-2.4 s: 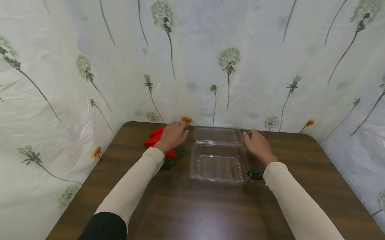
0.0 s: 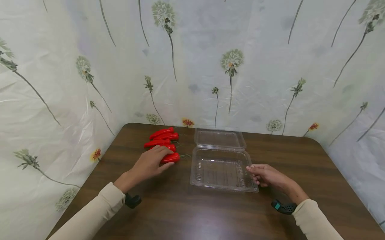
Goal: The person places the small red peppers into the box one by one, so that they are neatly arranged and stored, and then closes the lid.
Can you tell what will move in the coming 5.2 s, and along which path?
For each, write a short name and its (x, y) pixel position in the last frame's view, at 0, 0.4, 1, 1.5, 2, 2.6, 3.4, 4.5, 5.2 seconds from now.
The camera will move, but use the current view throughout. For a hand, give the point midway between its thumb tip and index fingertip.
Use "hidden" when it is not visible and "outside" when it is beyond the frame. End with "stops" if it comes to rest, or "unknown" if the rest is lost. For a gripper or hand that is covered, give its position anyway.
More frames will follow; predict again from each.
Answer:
small red pepper: (167, 158) (194, 156) (220, 158) (223, 158) (224, 162) (218, 161) stops
left hand: (181, 158) (206, 157) (231, 158) (233, 159) (232, 163) (230, 159) (215, 155) (180, 154) (179, 157)

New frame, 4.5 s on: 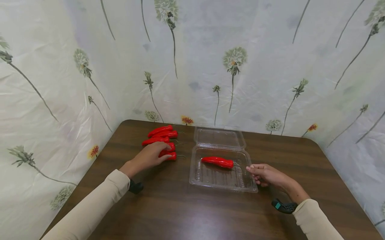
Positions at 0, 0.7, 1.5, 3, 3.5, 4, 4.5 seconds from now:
small red pepper: (165, 155) (166, 155) (168, 156) (180, 154) (193, 155) (209, 157) (216, 162)
left hand: (179, 153) (178, 155) (180, 157) (192, 154) (205, 155) (220, 158) (227, 163)

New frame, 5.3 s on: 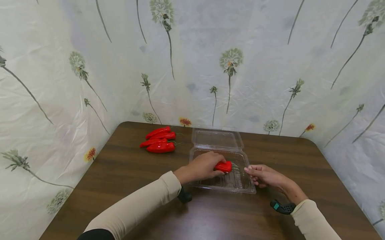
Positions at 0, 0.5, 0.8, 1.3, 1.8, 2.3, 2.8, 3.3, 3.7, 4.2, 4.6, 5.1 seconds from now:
small red pepper: (220, 167) (221, 171) (221, 172) (220, 174) (219, 174) (217, 173) (212, 172) stops
left hand: (230, 167) (232, 170) (232, 171) (228, 174) (228, 173) (225, 171) (222, 165) (212, 154) (199, 147) (184, 144) (179, 145) (179, 150)

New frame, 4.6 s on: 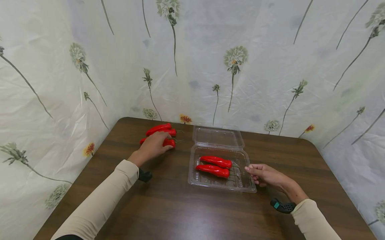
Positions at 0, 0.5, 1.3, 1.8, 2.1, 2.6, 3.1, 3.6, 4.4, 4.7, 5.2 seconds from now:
small red pepper: (165, 143) (165, 147) (164, 149) (164, 147) (166, 145) (180, 145) (196, 153) (208, 160) (218, 171) (221, 174) (223, 176)
left hand: (180, 142) (179, 147) (178, 149) (178, 148) (180, 146) (194, 146) (209, 155) (221, 161) (230, 171) (232, 174) (234, 176)

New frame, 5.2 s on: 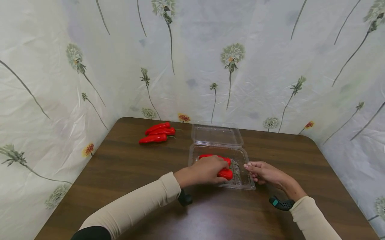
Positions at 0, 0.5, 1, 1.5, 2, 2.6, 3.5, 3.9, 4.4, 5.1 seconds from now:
small red pepper: (222, 174) (223, 175) (222, 176) (221, 177) (218, 180) (213, 179) stops
left hand: (233, 174) (234, 176) (233, 176) (231, 177) (228, 177) (219, 161) (182, 140) (173, 138) (171, 139) (169, 139)

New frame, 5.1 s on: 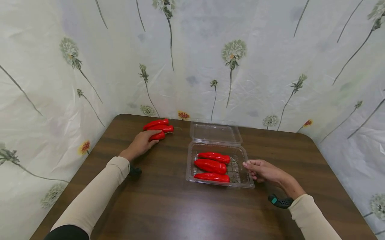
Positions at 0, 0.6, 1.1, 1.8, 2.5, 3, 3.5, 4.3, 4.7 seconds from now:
small red pepper: (155, 137) (159, 139) (166, 142) (189, 148) (217, 153) (221, 153) (221, 155) (220, 157) (220, 160)
left hand: (168, 136) (171, 138) (181, 138) (202, 143) (226, 149) (229, 152) unknown

